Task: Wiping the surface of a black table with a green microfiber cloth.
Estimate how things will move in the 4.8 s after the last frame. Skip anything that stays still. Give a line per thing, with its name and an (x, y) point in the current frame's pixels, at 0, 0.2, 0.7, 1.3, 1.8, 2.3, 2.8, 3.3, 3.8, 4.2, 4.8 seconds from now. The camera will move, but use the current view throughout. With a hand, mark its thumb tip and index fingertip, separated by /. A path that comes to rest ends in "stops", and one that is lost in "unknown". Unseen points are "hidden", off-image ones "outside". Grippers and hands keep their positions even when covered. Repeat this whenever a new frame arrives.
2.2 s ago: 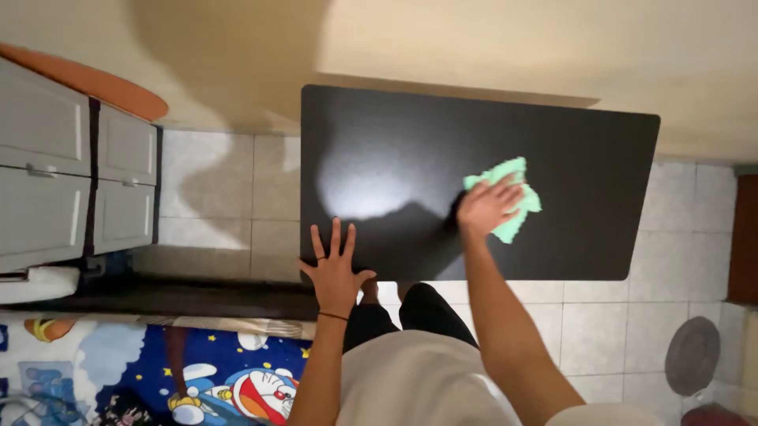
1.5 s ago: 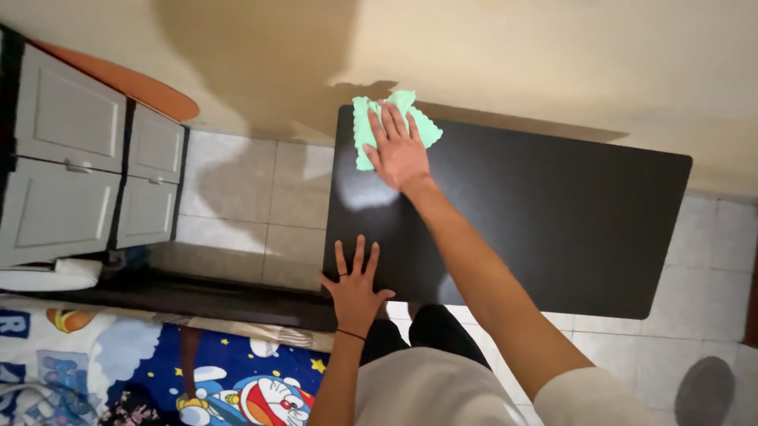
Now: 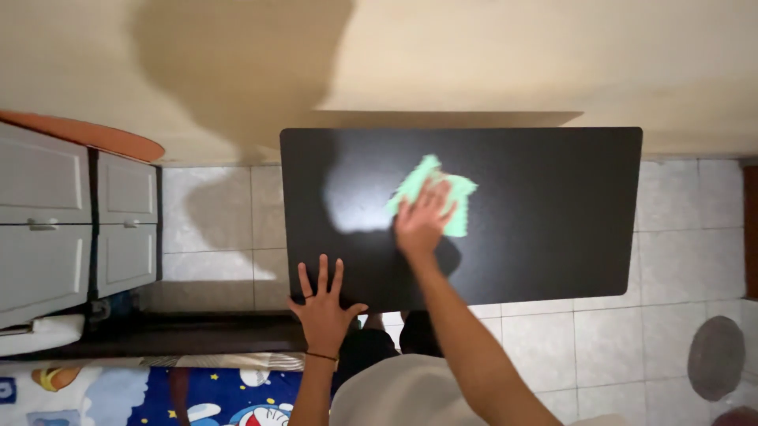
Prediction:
green microfiber cloth: (434, 196) (364, 214) (452, 204) (414, 239) (398, 217) (390, 217) (342, 277) (321, 244) (341, 251) (324, 294) (340, 296)
left hand: (366, 307)/(339, 260) (365, 305)/(337, 260) (358, 303)/(333, 255) (354, 306)/(334, 259) (352, 308)/(333, 262) (315, 290)/(286, 275) (277, 293)/(291, 283) (266, 298)/(286, 278) (263, 292)/(288, 274) (262, 286)/(287, 272) (288, 279)/(286, 268)
right hand: (405, 197)/(433, 174) (336, 233)/(343, 202) (425, 202)/(449, 181) (395, 260)/(395, 231) (377, 231)/(389, 200) (368, 234)/(375, 202) (339, 305)/(321, 282) (306, 273)/(296, 242) (331, 272)/(314, 250) (330, 321)/(297, 315) (344, 330)/(311, 313)

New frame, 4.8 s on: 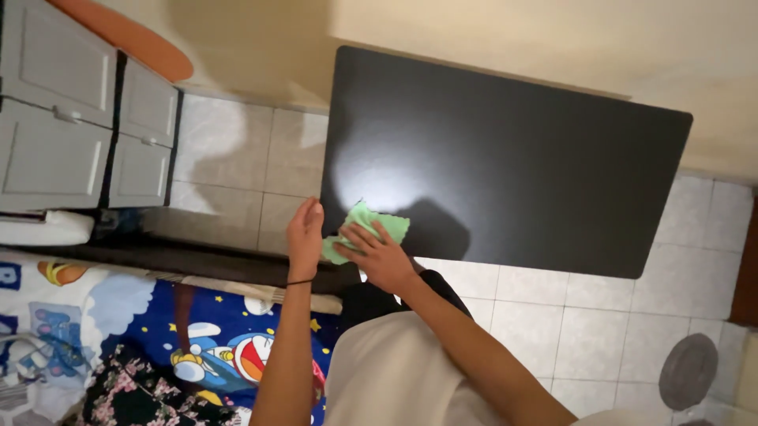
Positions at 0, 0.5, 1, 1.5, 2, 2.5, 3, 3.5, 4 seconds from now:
green microfiber cloth: (366, 234) (382, 215) (489, 238) (372, 221) (503, 210) (368, 209) (485, 180) (374, 201) (448, 152)
left hand: (319, 208)/(316, 199) (326, 210)/(314, 195) (352, 225)/(324, 191) (336, 211)/(317, 194) (334, 209)/(322, 188) (327, 211)/(321, 192) (327, 214)/(320, 193) stops
right hand: (365, 268)/(336, 244) (363, 230)/(362, 203) (463, 240)/(484, 222) (358, 248)/(348, 221) (479, 206)/(503, 188) (356, 236)/(344, 209) (460, 174)/(490, 157) (358, 226)/(354, 195) (418, 158)/(441, 131)

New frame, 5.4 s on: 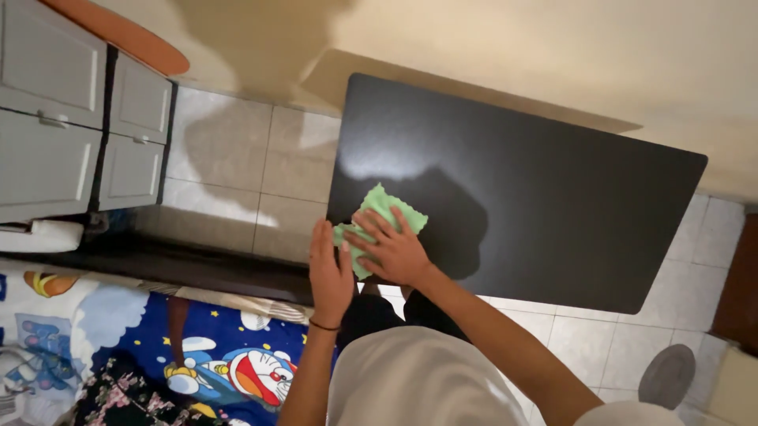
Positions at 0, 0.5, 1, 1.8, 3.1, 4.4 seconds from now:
green microfiber cloth: (378, 228) (377, 145) (374, 149) (388, 150) (389, 188) (381, 160)
left hand: (345, 245)/(328, 222) (377, 254)/(347, 219) (379, 277)/(348, 218) stops
right hand: (360, 260)/(347, 231) (352, 177)/(344, 139) (346, 181)/(344, 140) (365, 186)/(346, 159) (361, 205)/(364, 167) (352, 176)/(356, 138)

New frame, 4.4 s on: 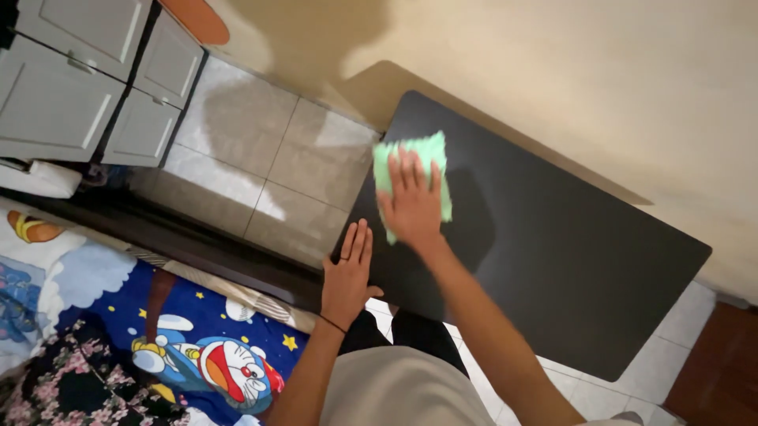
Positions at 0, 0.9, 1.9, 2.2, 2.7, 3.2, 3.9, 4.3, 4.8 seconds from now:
green microfiber cloth: (412, 182) (434, 202) (472, 171) (482, 182) (484, 246) (502, 184) (513, 203) (514, 215) (522, 267)
left hand: (380, 293)/(368, 230) (383, 293)/(366, 228) (385, 292)/(366, 228) (384, 291)/(368, 226) (414, 267)/(416, 199) (424, 269)/(426, 197) (421, 272)/(421, 200) stops
right hand: (380, 192)/(393, 155) (401, 204)/(422, 172) (437, 164)/(469, 133) (447, 179)/(477, 147) (451, 247)/(474, 217) (467, 183)/(495, 152) (479, 199)/(507, 170) (480, 214)/(506, 185) (491, 261)/(517, 237)

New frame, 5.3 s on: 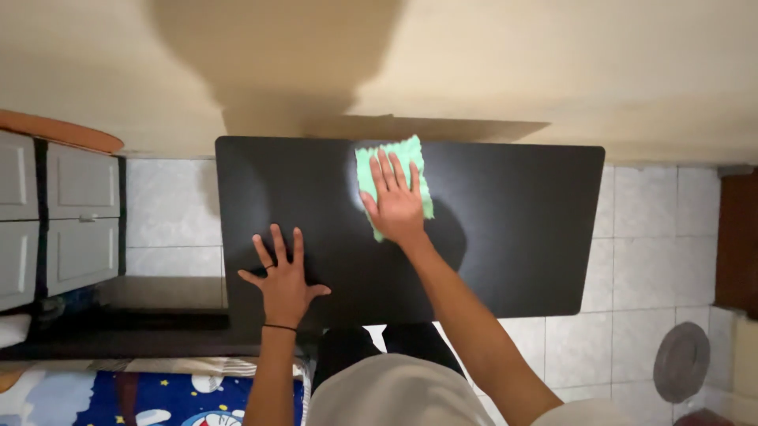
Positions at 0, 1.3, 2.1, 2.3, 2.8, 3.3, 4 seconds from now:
green microfiber cloth: (393, 185) (450, 257) (439, 189) (463, 241) (457, 217) (470, 233) (467, 182)
left hand: (329, 291)/(297, 230) (320, 292)/(286, 229) (318, 298)/(282, 232) (317, 296)/(282, 231) (314, 298)/(277, 232) stops
right hand: (364, 192)/(377, 156) (420, 266)/(434, 234) (408, 195)/(421, 161) (433, 249)/(445, 218) (425, 222)/(439, 190) (440, 243)/(452, 210) (435, 187)/(451, 152)

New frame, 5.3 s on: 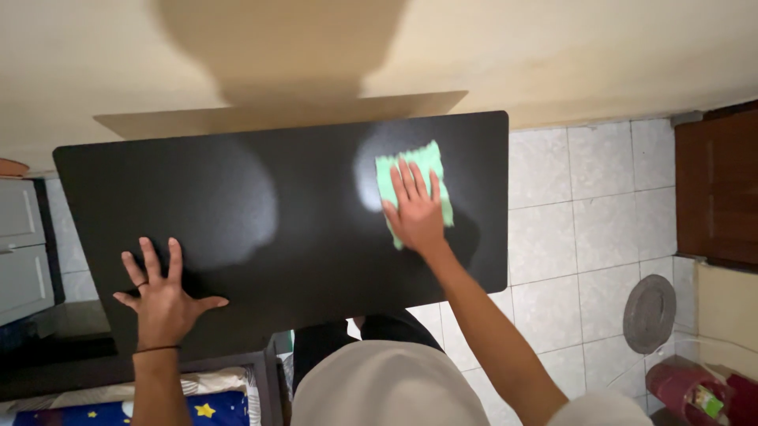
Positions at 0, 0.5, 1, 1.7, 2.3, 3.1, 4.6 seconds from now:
green microfiber cloth: (415, 192) (435, 221) (427, 182) (432, 161) (468, 258) (457, 206) (460, 168)
left hand: (227, 305)/(174, 241) (227, 303)/(174, 240) (227, 304)/(173, 241) (227, 303)/(173, 239) (227, 302)/(174, 240) (223, 305)/(169, 241) (363, 270)/(366, 208)
right hand: (385, 202)/(395, 168) (405, 224)/(420, 193) (396, 188)/(412, 156) (399, 165)/(417, 130) (438, 261)/(456, 232) (427, 208)/(446, 178) (431, 162)/(454, 133)

